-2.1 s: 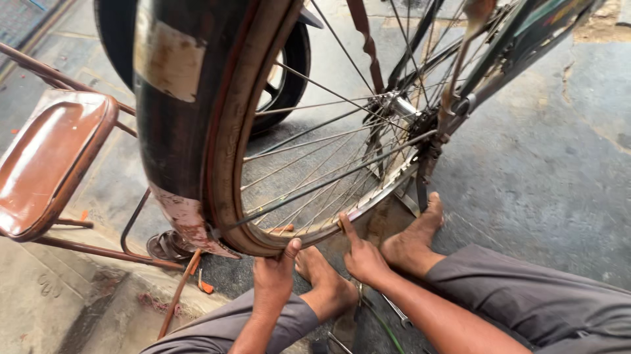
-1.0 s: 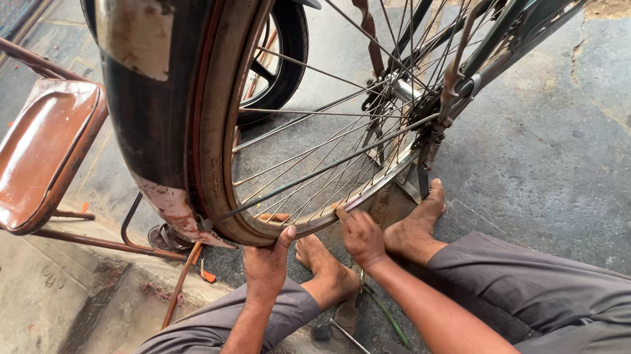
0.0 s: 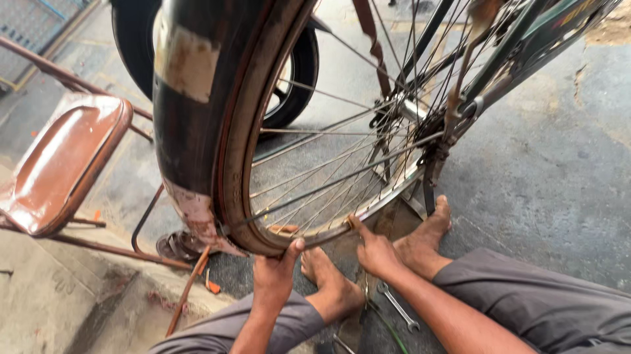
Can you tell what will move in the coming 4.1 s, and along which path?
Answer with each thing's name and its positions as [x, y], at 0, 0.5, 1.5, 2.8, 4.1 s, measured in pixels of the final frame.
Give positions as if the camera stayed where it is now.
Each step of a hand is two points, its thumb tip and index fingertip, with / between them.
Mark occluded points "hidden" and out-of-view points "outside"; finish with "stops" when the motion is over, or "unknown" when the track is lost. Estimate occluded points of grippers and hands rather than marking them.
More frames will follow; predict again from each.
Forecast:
spoked bicycle wheel with brown tyre: [406, 108] [406, 104] [394, 103] [411, 102] [406, 102]
small piece of sandpaper: [350, 220] [346, 214] [353, 231] [340, 223] [336, 209]
right hand: [358, 236]/[350, 203] [357, 241]/[347, 208] [356, 237]/[353, 231] [354, 242]/[342, 206] [349, 241]/[338, 214]

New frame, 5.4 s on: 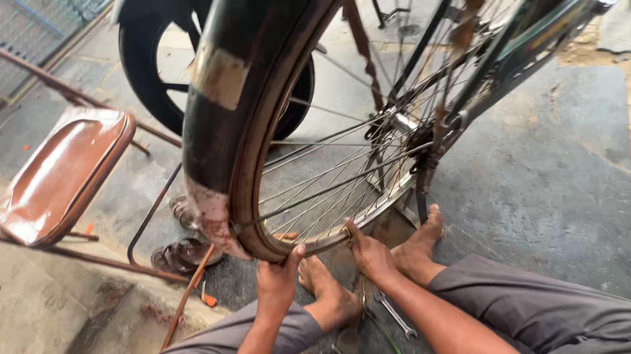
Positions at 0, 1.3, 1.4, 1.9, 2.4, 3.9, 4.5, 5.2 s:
spoked bicycle wheel with brown tyre: [400, 121] [391, 103] [391, 103] [391, 103] [391, 103] [395, 102] [393, 108] [390, 116]
small piece of sandpaper: [348, 226] [334, 255] [336, 253] [336, 258] [340, 263] [365, 215] [349, 213] [344, 216]
left hand: [302, 243]/[294, 232] [325, 258]/[327, 263] [327, 258]/[329, 263] [329, 256]/[331, 258] [337, 264]/[333, 263] [292, 240]/[268, 226] [296, 239]/[285, 234] [293, 243]/[285, 241]
right hand: [352, 237]/[346, 210] [342, 255]/[340, 248] [343, 251]/[344, 252] [345, 252]/[342, 257] [342, 264]/[347, 264] [366, 221]/[369, 215] [356, 241]/[357, 236] [355, 249]/[352, 244]

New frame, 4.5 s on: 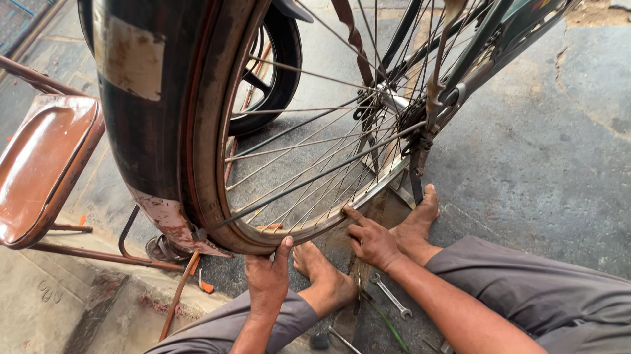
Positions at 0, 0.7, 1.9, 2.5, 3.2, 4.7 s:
small piece of sandpaper: [345, 209] [340, 212] [327, 220] [334, 221] [332, 212] [319, 210]
left hand: [288, 240]/[277, 234] [284, 245]/[276, 242] [283, 237]/[264, 231] [288, 238]/[279, 234] stops
right hand: [352, 238]/[353, 234] [351, 247]/[348, 241] [337, 252]/[335, 249] [344, 252]/[342, 252] [341, 246]/[335, 219] [327, 248]/[323, 249]

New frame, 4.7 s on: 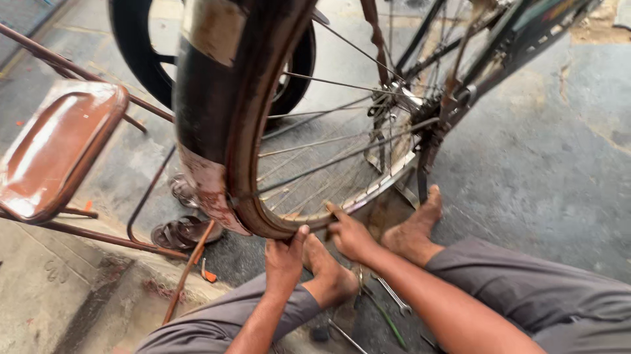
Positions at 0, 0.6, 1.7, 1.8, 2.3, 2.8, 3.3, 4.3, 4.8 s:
small piece of sandpaper: [329, 206] [347, 215] [331, 205] [341, 223] [339, 206] [342, 222] [341, 214] [331, 219] [327, 214]
right hand: [336, 244]/[332, 245] [348, 240]/[345, 229] [347, 240]/[337, 211] [351, 242]/[340, 206] [346, 243]/[343, 212] [346, 245]/[347, 207] [346, 245]/[343, 212] [331, 247]/[332, 210] [337, 248]/[333, 220]

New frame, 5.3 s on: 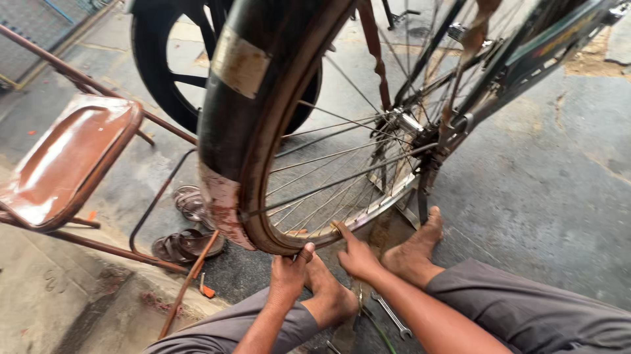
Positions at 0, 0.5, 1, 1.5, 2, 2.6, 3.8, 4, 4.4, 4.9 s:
small piece of sandpaper: [335, 226] [341, 226] [330, 224] [333, 215] [344, 224] [333, 228] [342, 223] [341, 216] [355, 232] [340, 221]
left hand: [311, 246]/[304, 237] [311, 242]/[305, 235] [306, 241]/[291, 228] [312, 240]/[301, 231] [316, 246]/[308, 237] [315, 238]/[311, 234] [312, 241]/[302, 238] [316, 242]/[304, 242] [312, 240]/[293, 227] [311, 238]/[299, 228]
right hand: [341, 249]/[337, 215] [341, 252]/[342, 215] [339, 246]/[331, 213] [341, 247]/[337, 216] [347, 248]/[346, 211] [331, 253]/[342, 214] [345, 248]/[343, 210] [344, 240]/[344, 216] [358, 231]/[356, 226] [349, 246]/[341, 213]

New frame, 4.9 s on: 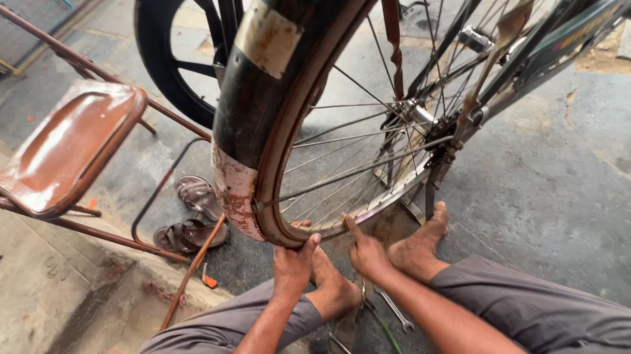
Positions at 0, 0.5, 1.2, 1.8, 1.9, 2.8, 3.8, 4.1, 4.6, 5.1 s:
small piece of sandpaper: [346, 219] [349, 223] [349, 217] [343, 223] [336, 216] [341, 221] [342, 231] [341, 222] [340, 223] [337, 210]
left hand: [318, 236]/[306, 226] [315, 235]/[299, 223] [317, 240]/[303, 227] [319, 235]/[310, 221] [318, 236]/[310, 223] [321, 236]/[312, 222] [322, 234]/[313, 223] [322, 234]/[312, 222] [322, 236]/[319, 234] [317, 234]/[304, 223]
right hand: [354, 245]/[347, 212] [355, 246]/[352, 209] [351, 248]/[351, 217] [347, 252]/[350, 217] [345, 251]/[340, 217] [342, 232]/[338, 216] [348, 245]/[342, 210] [349, 244]/[341, 206] [338, 257]/[347, 219] [347, 242]/[341, 211]

